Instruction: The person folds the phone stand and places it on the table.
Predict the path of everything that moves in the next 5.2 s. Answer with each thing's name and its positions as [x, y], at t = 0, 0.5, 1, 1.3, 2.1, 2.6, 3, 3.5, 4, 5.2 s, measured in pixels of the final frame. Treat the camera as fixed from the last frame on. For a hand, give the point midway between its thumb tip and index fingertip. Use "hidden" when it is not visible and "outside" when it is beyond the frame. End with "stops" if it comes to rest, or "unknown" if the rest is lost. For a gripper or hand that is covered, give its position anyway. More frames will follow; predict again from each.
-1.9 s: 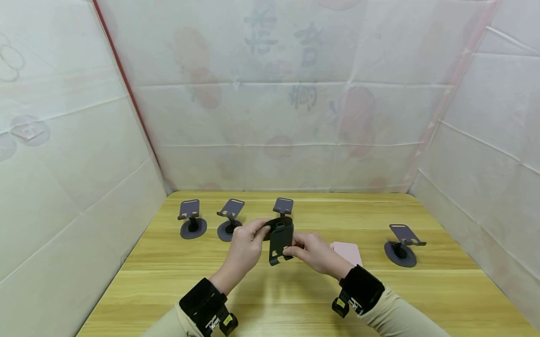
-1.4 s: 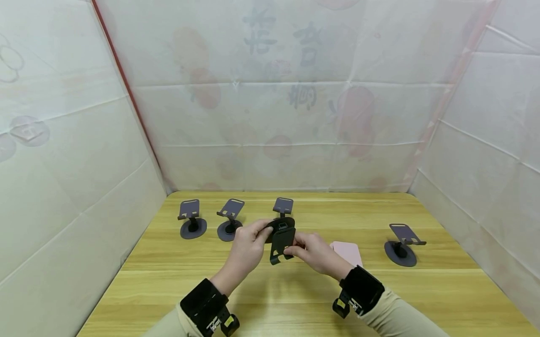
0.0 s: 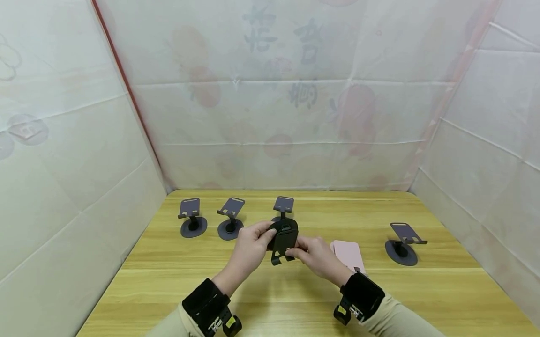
dark green phone stand: [284, 240] [284, 241] [283, 241] [283, 241] [285, 247] [292, 257] stops
left hand: [275, 231] [275, 232] [273, 231] [272, 231] [263, 235] [244, 248] [229, 258] [217, 269] [216, 270] unknown
right hand: [285, 258] [285, 260] [288, 262] [289, 264] [293, 266] [297, 271] [299, 272] [298, 272] [311, 250] [393, 217]

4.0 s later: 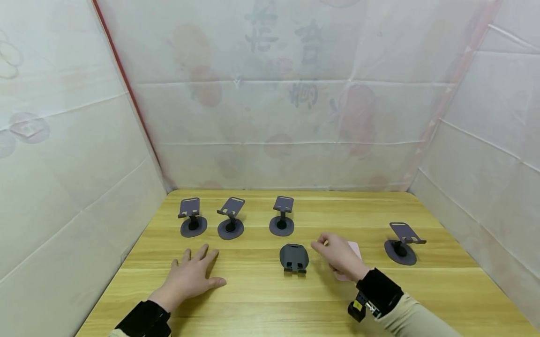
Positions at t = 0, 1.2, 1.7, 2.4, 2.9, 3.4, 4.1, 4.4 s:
gray-purple phone stand: [403, 243] [403, 243] [403, 243] [402, 245] [402, 245] [402, 244] [386, 226] [362, 218]
right hand: [311, 250] [392, 217] [403, 224] [403, 229] [403, 230] [401, 227] [382, 212] [361, 207]

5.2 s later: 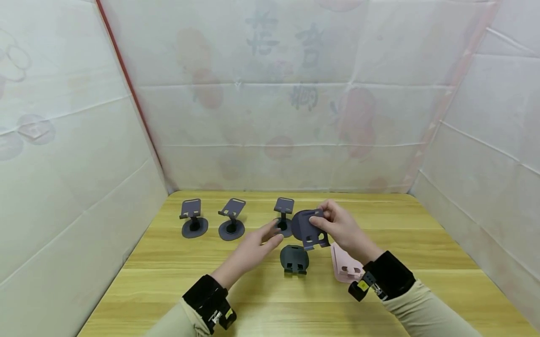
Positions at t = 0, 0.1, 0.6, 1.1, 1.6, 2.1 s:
gray-purple phone stand: [310, 228] [306, 230] [291, 240] [289, 240] stops
right hand: [311, 220] [308, 221] [295, 233] [292, 238] [295, 241] [293, 244]

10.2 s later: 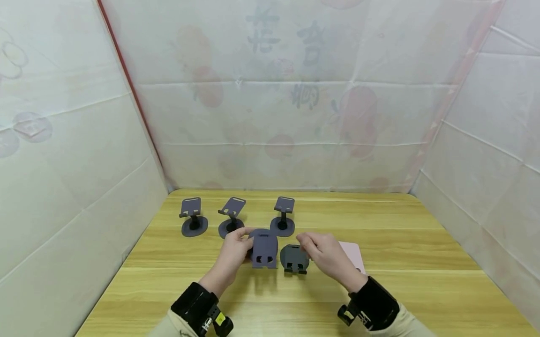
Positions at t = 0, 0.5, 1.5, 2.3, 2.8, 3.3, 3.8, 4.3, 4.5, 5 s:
gray-purple phone stand: [264, 248] [258, 254] [252, 260] stops
left hand: [253, 237] [248, 243] [235, 253] [223, 251] [220, 255] unknown
right hand: [297, 248] [304, 239] [303, 229] [302, 222] [304, 212] [295, 205] [283, 211] [285, 215] [287, 218] [294, 215]

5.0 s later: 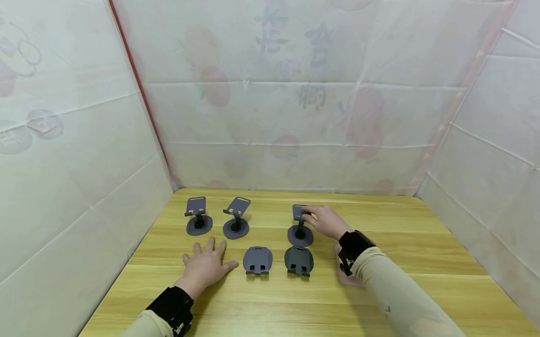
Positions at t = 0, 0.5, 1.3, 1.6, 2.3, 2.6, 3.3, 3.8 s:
gray-purple phone stand: [300, 226] [312, 227] [313, 228] [315, 225] [309, 214] [306, 211] [295, 213] [286, 219]
right hand: [299, 216] [308, 216] [311, 209] [312, 209] [310, 207] [308, 204] [300, 208] [292, 216]

